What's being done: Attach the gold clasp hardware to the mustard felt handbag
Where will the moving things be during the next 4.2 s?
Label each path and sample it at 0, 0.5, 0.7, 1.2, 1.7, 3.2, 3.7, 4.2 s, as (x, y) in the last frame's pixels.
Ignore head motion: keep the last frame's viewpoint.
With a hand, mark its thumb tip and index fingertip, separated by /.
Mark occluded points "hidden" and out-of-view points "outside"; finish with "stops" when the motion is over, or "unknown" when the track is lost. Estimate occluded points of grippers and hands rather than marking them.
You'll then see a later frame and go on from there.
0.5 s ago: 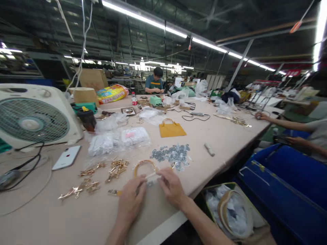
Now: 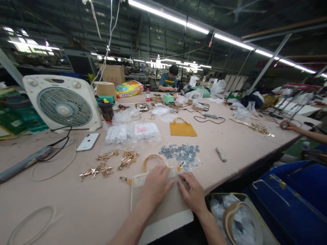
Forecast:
mustard handbag panel with beige backing: (159, 203) (160, 195) (162, 188) (160, 185) (160, 196) (158, 198) (158, 191) (158, 192)
small silver slotted backing plate: hidden hidden hidden hidden (198, 158) (170, 174) stops
left hand: (171, 181)/(171, 173) (175, 172)/(173, 171) (175, 171)/(173, 170) (173, 170)/(173, 171) (175, 175)/(172, 172) (176, 176)/(173, 171) stops
right hand: (181, 181)/(179, 176) (182, 175)/(177, 172) (182, 175)/(178, 171) (203, 155)/(200, 152) (199, 158)/(198, 156) (172, 170)/(171, 171) (200, 149)/(198, 147) (194, 149)/(194, 148)

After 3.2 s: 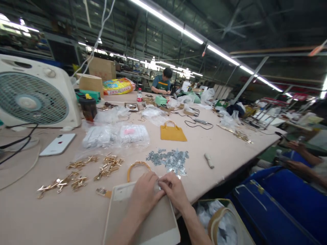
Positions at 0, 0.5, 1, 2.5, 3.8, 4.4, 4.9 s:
mustard handbag panel with beige backing: (141, 218) (141, 208) (141, 209) (132, 236) (136, 233) (140, 228) (148, 210)
small silver slotted backing plate: hidden hidden (184, 155) (131, 192) (118, 200) (122, 195) (122, 195)
left hand: (164, 188)/(161, 182) (164, 189)/(162, 181) (162, 190)/(161, 181) (114, 212)/(111, 210) (116, 220)/(112, 201) (118, 212)/(116, 195) (123, 205)/(122, 189)
right hand: (161, 182)/(159, 183) (191, 157)/(189, 155) (185, 156)/(185, 155) (121, 197)/(122, 194) (107, 202)/(107, 203) (123, 204)/(118, 199) (210, 154)/(216, 151)

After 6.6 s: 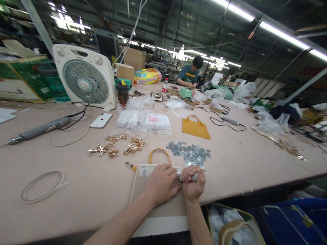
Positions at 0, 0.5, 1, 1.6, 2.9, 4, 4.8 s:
mustard handbag panel with beige backing: (161, 200) (161, 200) (161, 200) (161, 200) (166, 206) (164, 204) (162, 202)
grey wrapped cylindrical pressing tool: (190, 178) (185, 172) (187, 165) (184, 169) (203, 168) (181, 176) (170, 165)
left hand: (180, 190)/(179, 180) (178, 187)/(177, 176) (182, 190)/(178, 169) (182, 188)/(177, 169) (167, 183)/(170, 176) (163, 176)/(168, 173) (161, 175)/(163, 173)
right hand: (201, 170)/(191, 177) (187, 161)/(181, 171) (197, 150)/(191, 157) (189, 154)/(186, 163) (201, 155)/(195, 165) (187, 166)/(180, 174) (166, 156)/(162, 167)

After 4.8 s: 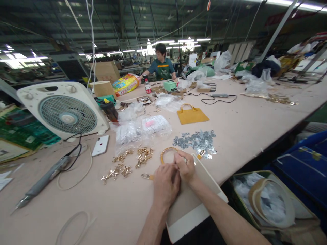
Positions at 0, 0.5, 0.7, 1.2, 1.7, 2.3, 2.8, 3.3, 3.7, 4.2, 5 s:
mustard handbag panel with beige backing: (189, 196) (184, 197) stops
grey wrapped cylindrical pressing tool: (183, 162) (182, 159) (176, 160) (181, 164) (177, 168) (175, 172) (173, 180) (170, 171) (168, 168) (170, 166) (171, 174)
left hand: (178, 173)/(179, 171) (177, 176)/(178, 167) (176, 175)/(178, 168) (181, 181)/(176, 168) (181, 182)/(177, 171) (181, 182)/(176, 171) (180, 182)/(175, 173) (179, 183)/(174, 173) (182, 184)/(173, 172) (182, 182)/(173, 172) (181, 183)/(173, 175)
right hand: (176, 155)/(177, 166) (183, 142)/(181, 151) (173, 144)/(173, 153) (178, 149)/(178, 158) (174, 158)/(177, 169) (173, 159)/(176, 170) (173, 169)/(174, 180) (164, 161)/(167, 170) (163, 151)/(166, 159) (166, 149)/(168, 158) (167, 165)/(171, 175)

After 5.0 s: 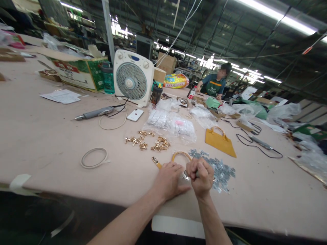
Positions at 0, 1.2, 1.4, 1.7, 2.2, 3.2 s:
mustard handbag panel with beige backing: (182, 201) (189, 206) (191, 211) (191, 205) (190, 203) (189, 203)
grey wrapped cylindrical pressing tool: (194, 173) (203, 177) (200, 178) (184, 179) (175, 179) (173, 170)
left hand: (189, 187)/(186, 176) (171, 175)/(172, 167) (172, 176)/(174, 170) (170, 176)/(173, 171) (168, 172)/(173, 176) (171, 185)/(172, 174)
right hand: (195, 163)/(192, 174) (217, 166)/(210, 172) (211, 163)/(205, 167) (194, 166)/(184, 174) (176, 172)/(169, 181) (176, 156)/(171, 166)

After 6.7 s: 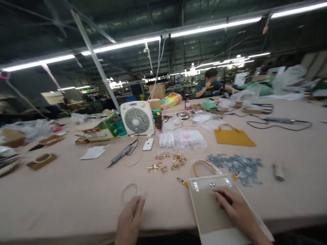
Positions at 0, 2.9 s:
white smartphone: (148, 144) (188, 151)
left hand: (143, 202)/(144, 202) (180, 149)/(187, 145)

